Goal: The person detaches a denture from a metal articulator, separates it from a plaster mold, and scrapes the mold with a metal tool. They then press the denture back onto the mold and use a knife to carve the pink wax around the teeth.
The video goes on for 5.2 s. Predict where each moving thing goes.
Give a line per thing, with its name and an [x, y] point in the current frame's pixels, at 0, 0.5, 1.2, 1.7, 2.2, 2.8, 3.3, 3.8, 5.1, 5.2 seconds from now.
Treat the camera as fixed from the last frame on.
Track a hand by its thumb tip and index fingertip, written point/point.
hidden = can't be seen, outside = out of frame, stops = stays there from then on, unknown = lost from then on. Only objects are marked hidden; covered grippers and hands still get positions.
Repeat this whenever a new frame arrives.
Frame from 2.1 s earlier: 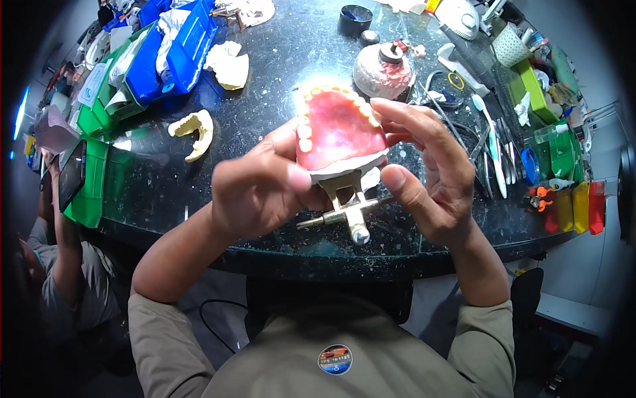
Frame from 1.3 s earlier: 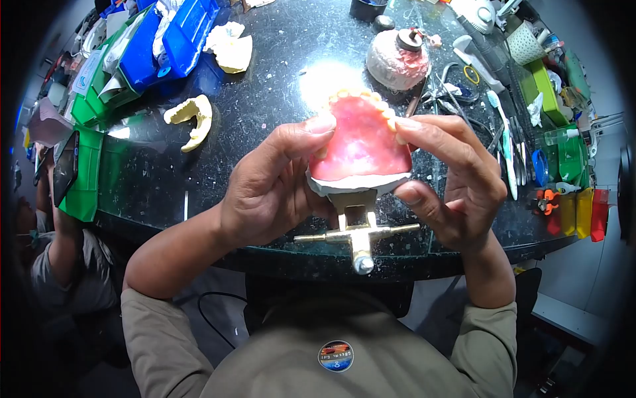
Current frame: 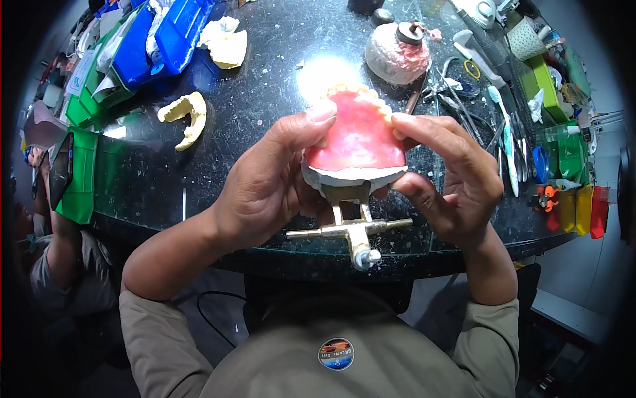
pink wax denture: [356, 131] [353, 138] [351, 140] [350, 141] [348, 140] [349, 142] [350, 149] [351, 153] [350, 139] [351, 139]
metal articulator with plaster cast: [350, 199] [345, 202] [342, 204] [338, 208] [338, 208] [339, 210] [332, 214] [330, 217] [336, 208] [336, 208]
left hand: [299, 102]/[358, 121] [305, 116]/[345, 120] [297, 110]/[364, 139] [290, 104]/[361, 141] [278, 100]/[364, 138] [275, 104]/[356, 130] [301, 103]/[374, 149] [301, 106]/[374, 154] [315, 98]/[363, 146] [311, 94]/[361, 149]
right hand: [390, 189]/[402, 120] [383, 193]/[400, 129] [383, 201]/[400, 127] [380, 205]/[399, 136] [381, 199]/[397, 135] [383, 212]/[400, 140] [376, 225]/[397, 142] [371, 222]/[394, 148] [384, 198]/[398, 140] [385, 198]/[396, 138]

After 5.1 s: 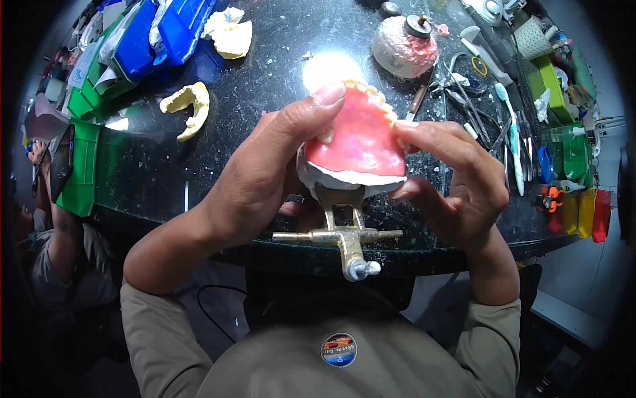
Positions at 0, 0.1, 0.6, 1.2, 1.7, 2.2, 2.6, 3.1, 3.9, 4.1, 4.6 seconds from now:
pink wax denture: [358, 129] [358, 130] [358, 132] [358, 143] [360, 149] [359, 155] [356, 149] [353, 146] [356, 135] [356, 134] [353, 131]
metal articulator with plaster cast: [342, 201] [342, 200] [343, 200] [338, 208] [333, 212] [330, 220] [331, 219] [333, 216] [340, 204] stops
left hand: [323, 86]/[370, 138] [318, 82]/[368, 140] [318, 88]/[368, 128] [309, 105]/[364, 125] [311, 101]/[378, 131] [306, 114]/[371, 137] [296, 112]/[360, 131] [309, 109]/[376, 117] [293, 94]/[360, 115] [292, 103]/[350, 116] [302, 116]/[357, 123]
right hand: [392, 192]/[407, 131] [393, 191]/[405, 130] [392, 191]/[405, 130] [388, 219]/[408, 135] [385, 231]/[407, 142] [383, 238]/[406, 155] [383, 222]/[401, 155] [386, 206]/[398, 149] [388, 195]/[404, 136] [388, 192]/[403, 135] [394, 196]/[409, 132]

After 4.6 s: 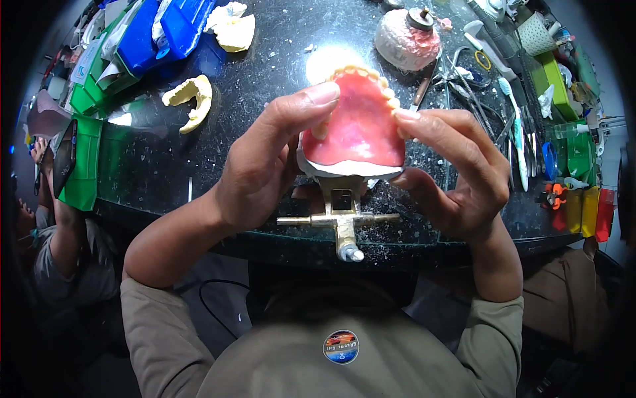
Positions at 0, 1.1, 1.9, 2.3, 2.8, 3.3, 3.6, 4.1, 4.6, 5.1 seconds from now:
pink wax denture: [355, 119] [346, 97] [347, 105] [346, 103] [378, 98] [407, 107] [447, 109] [493, 78] [493, 78] [472, 81]
metal articulator with plaster cast: [342, 189] [337, 146] [339, 158] [340, 161] [355, 147] [364, 114] [378, 111] [280, 43] [268, 41] [267, 43]
white plaster mold: hidden [378, 165] [378, 165] [378, 165] [378, 165] [378, 165] [378, 165] [378, 165] [378, 165] [366, 149]
left hand: [303, 105]/[359, 113] [295, 73]/[347, 85] [281, 76]/[352, 97] [277, 70]/[341, 85] [303, 81]/[362, 62] [365, 141]/[364, 51] [373, 146]/[364, 37] [236, 24]/[270, 19] [233, 24]/[239, 1] [360, 188]/[369, 102]
right hand: [396, 185]/[410, 120] [384, 141]/[390, 92] [382, 154]/[393, 105] [387, 157]/[398, 102] [414, 146]/[418, 85] [403, 165]/[423, 92] [434, 161]/[466, 81] [512, 107]/[517, 58] [510, 108]/[517, 58] [528, 91]/[471, 49]

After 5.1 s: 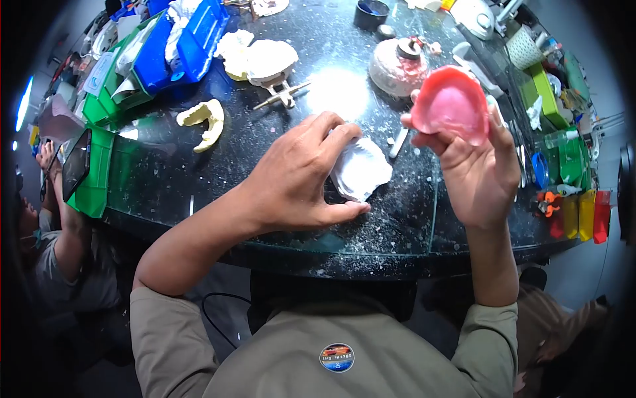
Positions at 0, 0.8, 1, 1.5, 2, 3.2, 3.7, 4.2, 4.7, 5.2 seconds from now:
pink wax denture: [451, 105] [437, 109] [412, 125] [398, 129] [397, 132] [360, 128] [359, 129] [359, 127] [358, 123] [349, 115]
white plaster mold: [361, 169] [359, 113] [368, 123] [374, 133] [375, 135] [358, 162] [356, 169] [356, 170] [355, 162] [366, 150]
left hand: [357, 204]/[364, 128] [325, 118]/[346, 72] [351, 132]/[360, 83] [368, 155]/[369, 90] [371, 168]/[372, 91] [316, 104]/[373, 135] [307, 107]/[364, 115] [313, 103]/[361, 111] [317, 96]/[359, 113] [336, 113]/[341, 95]
right hand: [500, 109]/[452, 76] [483, 112]/[437, 79] [412, 155]/[434, 89] [393, 166]/[417, 95] [387, 172]/[410, 101] [386, 183]/[398, 110] [381, 188]/[399, 128] [384, 194]/[402, 125] [385, 173]/[394, 122] [400, 143]/[416, 100]

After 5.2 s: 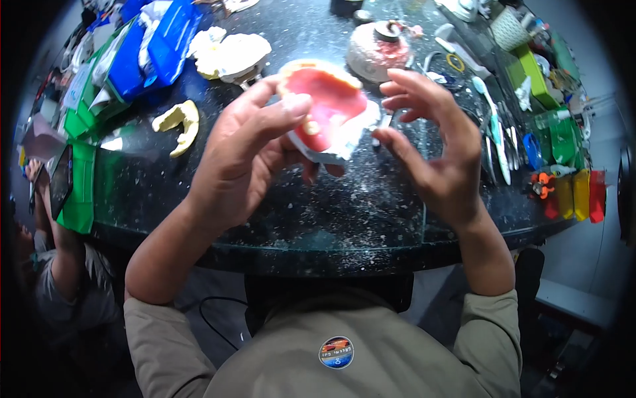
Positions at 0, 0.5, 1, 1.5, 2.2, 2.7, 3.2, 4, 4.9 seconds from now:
pink wax denture: [321, 102] [298, 78] [289, 85] [292, 86] [287, 95] [279, 100] [288, 110] [299, 128] [298, 121]
white plaster mold: [340, 139] [329, 100] [323, 101] [329, 96] [328, 76] [307, 75] [306, 81] [285, 118] [317, 101]
metal cutting pliers: [510, 139] [510, 139] [510, 139] [510, 139] [539, 119] [372, 105] [354, 107] [364, 123] [354, 123]
left hand: [303, 101]/[313, 82] [308, 99]/[304, 63] [308, 110]/[299, 73] [309, 115]/[300, 67] [329, 134]/[280, 55] [334, 136]/[285, 49] [334, 138]/[284, 53] [320, 144]/[311, 63] [328, 149]/[310, 67]
right hand: [380, 130]/[395, 82] [508, 106]/[511, 110] [532, 101]/[535, 107] [525, 117]/[529, 125] [549, 125]/[540, 128] [399, 150]/[389, 110] [403, 160]/[385, 111] [402, 153]/[393, 143] [386, 162]/[378, 145]

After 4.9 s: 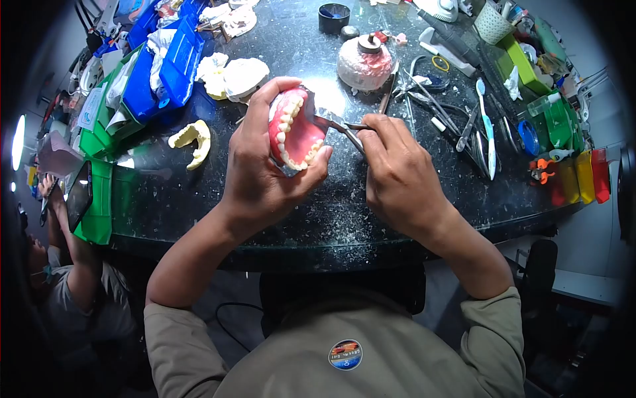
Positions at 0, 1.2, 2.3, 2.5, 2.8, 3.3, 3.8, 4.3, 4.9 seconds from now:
pink wax denture: [295, 129] [293, 113] [317, 120] [315, 128] [319, 136] [323, 139] [322, 138] [324, 123] [329, 123]
white plaster mold: [309, 111] [326, 126] [334, 150] [323, 160] [324, 167] [329, 171] [328, 169] [329, 161] [337, 157]
metal cutting pliers: [345, 128] [413, 149] [413, 149] [413, 149] hidden hidden hidden hidden hidden
left hand: [323, 152]/[300, 84] [311, 142]/[306, 88] [289, 124]/[322, 107] [280, 127]/[313, 123] [287, 129]/[317, 134] [288, 132]/[316, 136] [288, 129]/[315, 137] [282, 133]/[321, 110] [305, 160]/[323, 114]
right hand: [376, 160]/[368, 145] [482, 119]/[492, 115] [416, 145]/[415, 96] [352, 161]/[336, 106] [352, 169]/[347, 122] [354, 175]/[353, 124] [354, 173]/[352, 122] [359, 160]/[356, 114] [363, 164]/[365, 111]

